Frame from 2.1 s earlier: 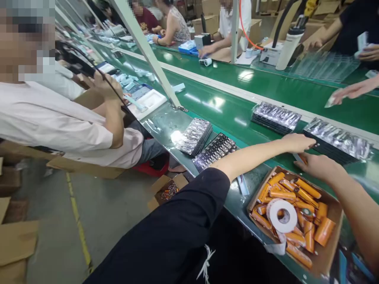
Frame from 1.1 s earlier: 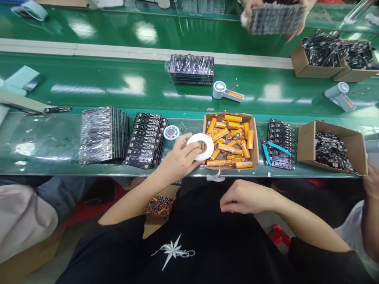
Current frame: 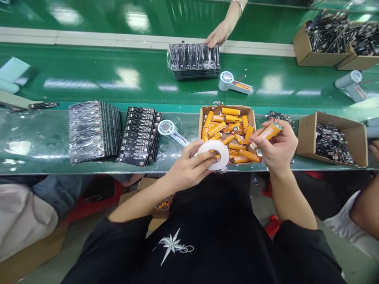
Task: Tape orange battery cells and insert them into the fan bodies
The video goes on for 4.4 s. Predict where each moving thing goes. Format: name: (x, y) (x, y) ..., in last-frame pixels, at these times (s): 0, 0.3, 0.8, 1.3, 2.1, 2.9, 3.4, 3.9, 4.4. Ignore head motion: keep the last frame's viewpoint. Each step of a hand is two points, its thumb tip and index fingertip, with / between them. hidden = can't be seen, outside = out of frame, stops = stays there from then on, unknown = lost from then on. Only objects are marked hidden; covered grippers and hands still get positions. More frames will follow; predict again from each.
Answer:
white tape roll: (214, 155) (214, 159) (217, 159) (223, 149) (232, 149) (235, 154) stops
light blue fan body: (172, 132) (172, 132) (172, 132) (172, 132) (172, 132) (180, 117) (218, 92) (220, 91) (221, 92)
orange battery cell: (266, 134) (258, 115) (240, 146) (250, 149) (271, 144) (319, 154) (236, 76) (223, 90) hidden
left hand: (210, 166)/(217, 161) (210, 171)/(220, 168) (211, 168)/(218, 167) (218, 165)/(230, 156) (235, 165)/(241, 157) (172, 117)/(176, 111) (211, 93)/(213, 94) (219, 86)/(222, 83) (222, 86)/(225, 84)
right hand: (245, 136)/(252, 123) (233, 117)/(241, 112) (236, 151)/(237, 150) (240, 159)/(237, 151) (272, 140)/(272, 127) (315, 155)/(352, 146) (232, 86)/(234, 66) (223, 96)/(220, 86) (223, 101)/(222, 94)

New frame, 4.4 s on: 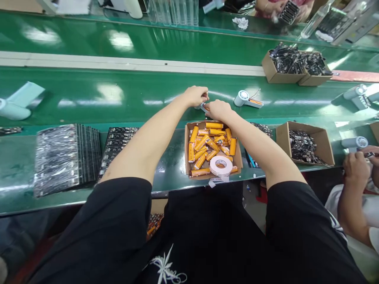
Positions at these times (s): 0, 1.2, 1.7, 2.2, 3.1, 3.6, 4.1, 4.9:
white tape roll: (221, 166) (194, 156) (173, 163) (168, 171) (165, 197) (190, 190) (196, 186) (199, 185)
light blue fan body: (203, 107) (216, 102) (213, 98) (240, 95) stops
orange battery cell: hidden (224, 99) (221, 96) (250, 91) stops
orange battery cell: hidden hidden hidden hidden (198, 163) (216, 151) (208, 170) (209, 178)
left hand: (204, 102)/(207, 100) (190, 168)/(197, 166) (171, 173)/(177, 168) (172, 188)/(172, 180) (125, 196)/(157, 210) (191, 177)/(186, 195) (199, 173)/(191, 191) (205, 173)/(193, 191)
right hand: (206, 115)/(204, 108) (209, 220)/(215, 222) (219, 87)/(223, 93) (209, 86)/(202, 96) (200, 171)/(201, 165) (212, 152)/(212, 145) (213, 170)/(208, 160) (213, 182)/(207, 177)

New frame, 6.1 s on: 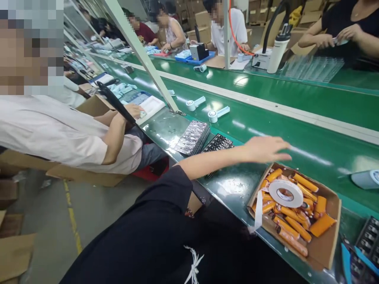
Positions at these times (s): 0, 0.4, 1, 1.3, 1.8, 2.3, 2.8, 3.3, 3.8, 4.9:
white tape roll: (285, 193) (285, 193) (285, 193) (285, 193) (285, 193) (285, 193) (282, 193) (262, 188) (232, 181) (268, 225)
light blue fan body: (219, 114) (230, 112) (284, 144) (287, 144) (285, 141) (311, 156) stops
orange battery cell: hidden hidden (311, 147) (294, 140) (300, 147) (307, 155) stops
left hand: (289, 156)/(287, 153) (233, 117)/(228, 114) (284, 140)/(284, 140) (285, 137)/(287, 137) unknown

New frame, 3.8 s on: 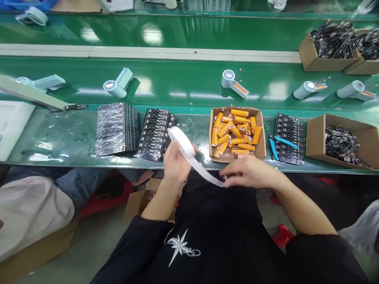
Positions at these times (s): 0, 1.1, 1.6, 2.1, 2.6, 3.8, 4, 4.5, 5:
white tape roll: (181, 142) (223, 155) (230, 157) (237, 165) (223, 136) (223, 136) (223, 136) (224, 135) (213, 141)
light blue fan body: (118, 83) (118, 83) (118, 83) (118, 83) (141, 76) (228, 88) (230, 86) (239, 85) (239, 85)
orange battery cell: hidden (242, 149) (263, 147) (291, 164) (310, 176) hidden hidden (246, 90) (246, 90)
left hand: (179, 142)/(183, 142) (222, 156)/(219, 144) (239, 162)/(232, 146) (250, 173)/(247, 161) (170, 72)/(153, 81) (236, 82)/(230, 86) (243, 79)/(236, 82) (225, 140)/(228, 128) (212, 141)/(207, 128)
right hand: (223, 172)/(221, 171) (241, 153)/(235, 144) (263, 149)/(265, 134) unknown

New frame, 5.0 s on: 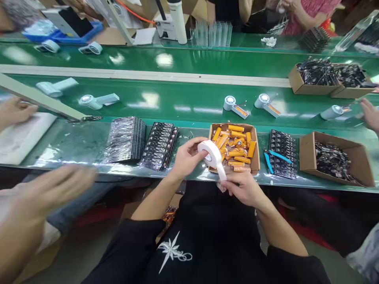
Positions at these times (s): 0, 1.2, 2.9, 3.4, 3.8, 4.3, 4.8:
white tape roll: (210, 153) (209, 167) (207, 178) (209, 176) (194, 200) (179, 191) (215, 169)
black circuit board panels: (282, 154) (282, 154) (284, 162) (177, 140) (99, 123) (86, 129) (86, 129)
left hand: (209, 153)/(205, 141) (209, 164)/(210, 155) (208, 176)/(211, 166) (213, 176)/(216, 162) (195, 198)/(198, 185) (178, 193)/(184, 180) (208, 171)/(206, 162)
right hand: (219, 184)/(219, 190) (226, 150)/(223, 145) (257, 132)/(267, 130) unknown

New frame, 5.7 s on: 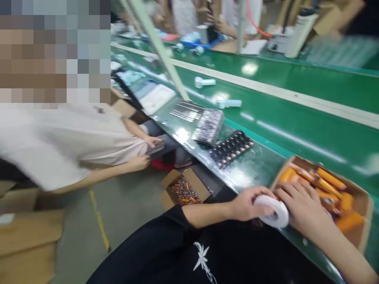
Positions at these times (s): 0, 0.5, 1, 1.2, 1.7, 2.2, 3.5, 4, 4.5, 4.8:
white tape roll: (271, 211) (272, 207) (275, 210) (274, 210) (291, 222) (290, 216) (311, 235) (302, 201) stops
light blue fan body: (229, 103) (229, 103) (229, 103) (229, 103) (229, 103) (229, 103) (229, 103) (255, 112) (286, 133) (311, 150)
orange battery cell: hidden hidden hidden (374, 194) (346, 235) (318, 231) hidden hidden hidden (333, 145)
left hand: (277, 214)/(273, 201) (284, 217)/(278, 197) (283, 217)/(278, 198) (284, 213)/(280, 199) (303, 226)/(302, 214) (303, 226)/(307, 216) (321, 240)/(328, 224) (252, 116)/(254, 111) unknown

